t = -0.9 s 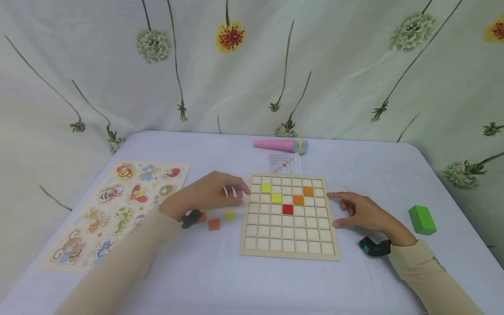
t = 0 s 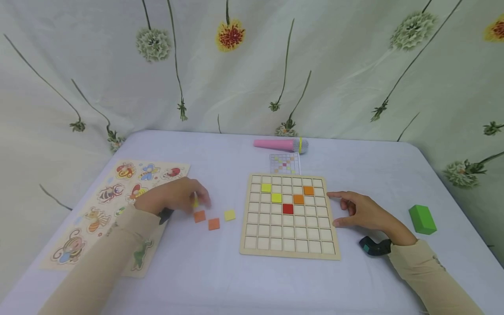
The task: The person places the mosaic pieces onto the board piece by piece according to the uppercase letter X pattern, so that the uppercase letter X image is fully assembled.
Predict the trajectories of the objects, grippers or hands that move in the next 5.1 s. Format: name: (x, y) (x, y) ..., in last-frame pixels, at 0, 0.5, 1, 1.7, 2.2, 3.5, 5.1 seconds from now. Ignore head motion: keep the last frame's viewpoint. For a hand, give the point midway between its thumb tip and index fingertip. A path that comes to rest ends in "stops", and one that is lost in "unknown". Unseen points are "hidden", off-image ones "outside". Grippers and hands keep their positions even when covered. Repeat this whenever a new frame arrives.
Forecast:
orange square tile: (200, 216) (200, 216) (204, 214) (219, 204) (237, 203) (272, 213) (276, 219)
left hand: (189, 208) (190, 212) (192, 212) (207, 205) (223, 205) (259, 214) (263, 219)

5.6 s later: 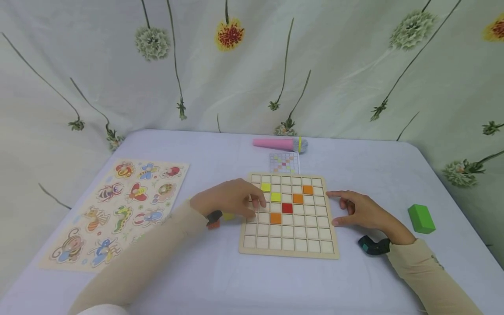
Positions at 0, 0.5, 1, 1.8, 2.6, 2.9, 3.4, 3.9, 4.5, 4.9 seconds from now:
yellow square tile: (193, 203) (193, 203) (193, 203) (202, 201) (228, 186) (240, 184) (261, 189) (281, 205) (293, 210) (296, 216)
left hand: (249, 213) (217, 201) (184, 195) (190, 199) (216, 188) (228, 185) (249, 192) (268, 205) (280, 211) (282, 217)

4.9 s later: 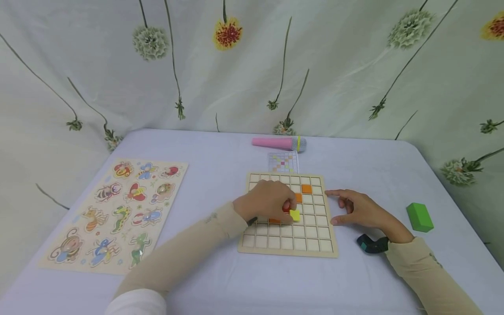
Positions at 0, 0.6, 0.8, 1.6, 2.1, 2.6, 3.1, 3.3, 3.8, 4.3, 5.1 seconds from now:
orange square tile: (212, 223) (212, 223) (212, 223) (212, 223) (212, 223) (212, 223) (212, 223) (212, 223) (211, 223) (212, 218) (228, 214)
left hand: (281, 216) (284, 219) (285, 219) (262, 208) (233, 201) (210, 200) (201, 210) (200, 214) (199, 220) (198, 219) (214, 216)

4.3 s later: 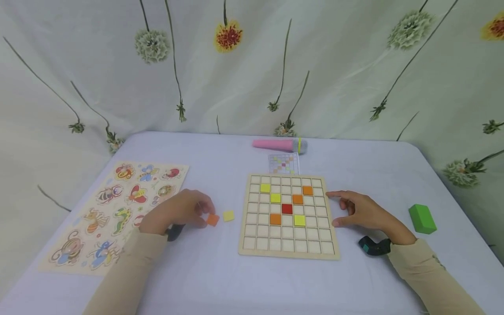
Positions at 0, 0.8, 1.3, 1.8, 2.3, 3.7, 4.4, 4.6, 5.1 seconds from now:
orange square tile: (213, 220) (229, 216) (247, 225) (258, 229) (262, 230) stops
yellow square tile: (228, 215) (228, 215) (228, 215) (228, 215) (228, 215) (228, 215) (229, 212) (230, 210) (246, 203)
left hand: (199, 221) (215, 217) (233, 226) (243, 229) (247, 231) (214, 206) (214, 211) (215, 209) (233, 203)

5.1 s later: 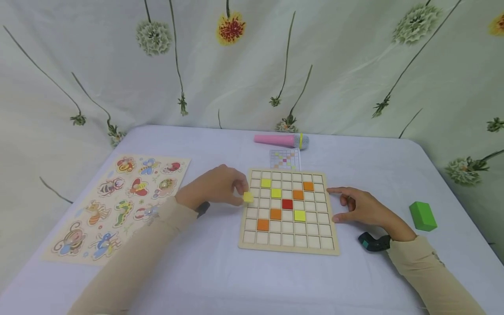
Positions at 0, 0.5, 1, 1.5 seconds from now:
yellow square tile: (247, 198) (267, 200) (287, 211) (303, 221)
left hand: (234, 198) (253, 201) (273, 213) (288, 221)

